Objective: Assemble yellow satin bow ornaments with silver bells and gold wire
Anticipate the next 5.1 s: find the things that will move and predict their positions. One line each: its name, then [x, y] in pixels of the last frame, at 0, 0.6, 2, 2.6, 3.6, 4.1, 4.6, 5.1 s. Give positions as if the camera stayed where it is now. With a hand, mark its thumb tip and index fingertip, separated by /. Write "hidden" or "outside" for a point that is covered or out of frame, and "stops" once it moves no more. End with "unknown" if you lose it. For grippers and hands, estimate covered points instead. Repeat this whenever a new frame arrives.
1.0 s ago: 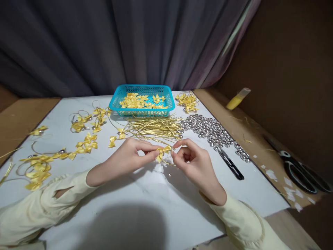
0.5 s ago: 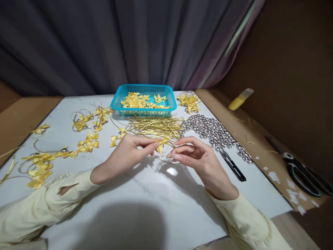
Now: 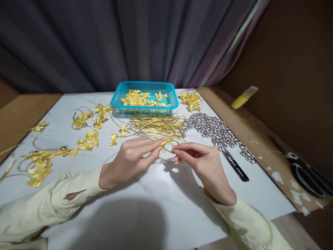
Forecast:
thin gold wire: [172, 151] [175, 145] [169, 151] [176, 142] [171, 151] [174, 147] [170, 153] [171, 153]
left hand: [160, 148]/[169, 140] [160, 146]/[168, 144] [162, 149]/[164, 152] [158, 143]/[161, 148] [157, 142]/[159, 145] [158, 144]/[161, 147] stops
right hand: [176, 151]/[174, 150] [172, 154]/[174, 149] [168, 155]/[166, 157] [182, 153]/[171, 148] [177, 159]/[176, 143] [189, 142]/[185, 140] [177, 147]/[173, 152] [175, 146]/[173, 148]

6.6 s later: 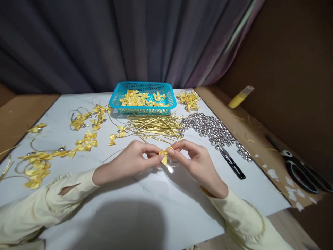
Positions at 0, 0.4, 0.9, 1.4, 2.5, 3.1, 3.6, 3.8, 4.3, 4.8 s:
yellow satin bow with silver bell: [165, 155] [164, 147] [165, 147] [164, 143] [165, 143] [166, 159] [163, 157] [163, 153] [166, 149] [170, 147]
thin gold wire: [172, 162] [171, 158] [171, 156] [175, 146] [175, 140] [176, 154] [179, 142] [176, 152] [177, 154] [167, 158]
left hand: [162, 156]/[165, 164] [160, 148]/[161, 159] [161, 148]/[163, 159] [161, 144]/[163, 155] [163, 143]/[166, 154] [165, 157]/[161, 170] [161, 155]/[156, 168] [161, 152]/[160, 164] [163, 148]/[161, 157] [165, 150]/[166, 156]
right hand: [169, 150]/[170, 154] [173, 149]/[178, 151] [177, 147]/[176, 151] [178, 145]/[176, 139] [184, 147]/[179, 139] [178, 148]/[176, 155] [190, 136]/[185, 136] [211, 132]/[207, 118] [217, 133]/[220, 120] [170, 158]/[166, 162]

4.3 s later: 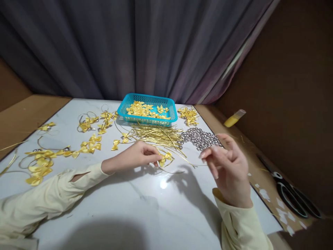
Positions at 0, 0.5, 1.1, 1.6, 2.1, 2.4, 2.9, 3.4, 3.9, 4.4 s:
yellow satin bow with silver bell: [165, 158] [170, 157] [170, 156] [171, 158] [172, 156] [170, 154] [169, 152] [171, 156] [169, 162] [170, 163]
thin gold wire: [176, 165] [166, 167] [166, 166] [167, 167] [169, 165] [168, 170] [166, 166] [169, 168] [172, 171] [174, 170]
left hand: [164, 158]/[161, 166] [165, 159]/[166, 165] [167, 158]/[165, 153] [168, 160]/[169, 160] [172, 159]/[168, 160] [169, 155]/[165, 157] [168, 155]/[166, 157] [166, 159]/[167, 159] [168, 163]/[169, 165] [167, 164]/[169, 166]
right hand: [212, 148]/[215, 138] [169, 168]/[165, 171] [168, 167]/[163, 170] [169, 167]/[166, 174] [168, 166]/[163, 170] [175, 162]/[173, 165] [171, 162]/[172, 157] [169, 163]/[169, 160] [174, 161]/[172, 167] [175, 157]/[177, 164]

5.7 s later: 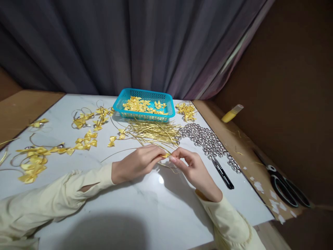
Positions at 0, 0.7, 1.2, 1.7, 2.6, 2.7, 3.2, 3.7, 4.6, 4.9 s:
yellow satin bow with silver bell: [165, 156] [167, 156] [165, 151] [167, 149] [168, 146] stops
thin gold wire: [169, 165] [169, 165] [164, 162] [166, 158] [168, 155] stops
left hand: [163, 157]/[166, 158] [165, 155]/[167, 154] [164, 149]/[165, 150] [167, 148]/[167, 147] [166, 145]/[168, 146] [168, 146]/[168, 146] [169, 147]/[167, 144] [168, 145]/[167, 145] [170, 146]/[169, 140] [170, 147]/[170, 143]
right hand: [170, 157]/[171, 164] [172, 157]/[176, 165] [169, 162]/[164, 166] [163, 158]/[165, 166] [167, 157]/[165, 167] [168, 156]/[165, 166] [168, 154]/[165, 166] [168, 154]/[169, 167] [168, 154]/[168, 167] [167, 153]/[165, 166]

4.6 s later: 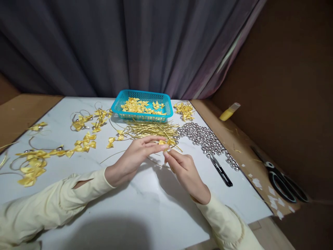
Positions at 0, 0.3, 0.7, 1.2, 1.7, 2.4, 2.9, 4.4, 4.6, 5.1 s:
yellow satin bow with silver bell: [166, 142] [166, 144] [165, 141] [167, 145] [167, 146] [169, 157] [170, 161] [171, 162] [168, 162] [170, 159]
thin gold wire: [166, 153] [165, 153] [167, 154] [166, 153] [174, 153] [174, 148] [173, 150] [170, 150] [169, 153] [167, 150]
left hand: [167, 145]/[167, 140] [168, 146]/[168, 142] [168, 144]/[166, 138] [169, 147]/[169, 144] [170, 148]/[168, 145] [170, 159]/[171, 158] [171, 164]/[172, 162] [171, 163]/[170, 150] [169, 163]/[171, 152] [170, 161]/[168, 148]
right hand: [166, 153]/[167, 166] [166, 152]/[163, 165] [163, 156]/[168, 167] [164, 155]/[168, 168] [167, 153]/[178, 146] [176, 147]/[182, 158] [176, 152]/[182, 165] [175, 152]/[171, 165] [169, 156]/[166, 167] [172, 153]/[167, 158]

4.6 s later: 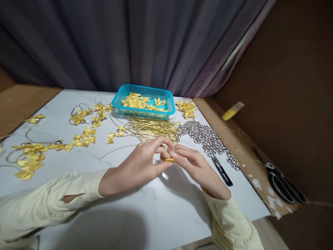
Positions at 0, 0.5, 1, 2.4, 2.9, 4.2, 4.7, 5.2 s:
yellow satin bow with silver bell: [170, 160] [172, 157] [174, 155] [173, 165] [176, 165] [173, 159] [173, 178] [175, 180]
thin gold wire: [172, 151] [170, 147] [179, 146] [228, 139] hidden [182, 159] [222, 145] [218, 145]
left hand: [171, 161]/[173, 150] [172, 159]/[170, 146] [172, 157]/[169, 145] [170, 169]/[168, 162] [175, 169]/[175, 158] [176, 164]/[175, 159] [174, 181]/[176, 176] [174, 183]/[173, 179]
right hand: [171, 154]/[168, 165] [175, 151]/[169, 156] [186, 150]/[182, 156] [243, 131]/[235, 136] [216, 146]/[211, 155] [185, 160]/[181, 167] [232, 135]/[227, 141] [230, 133]/[227, 139]

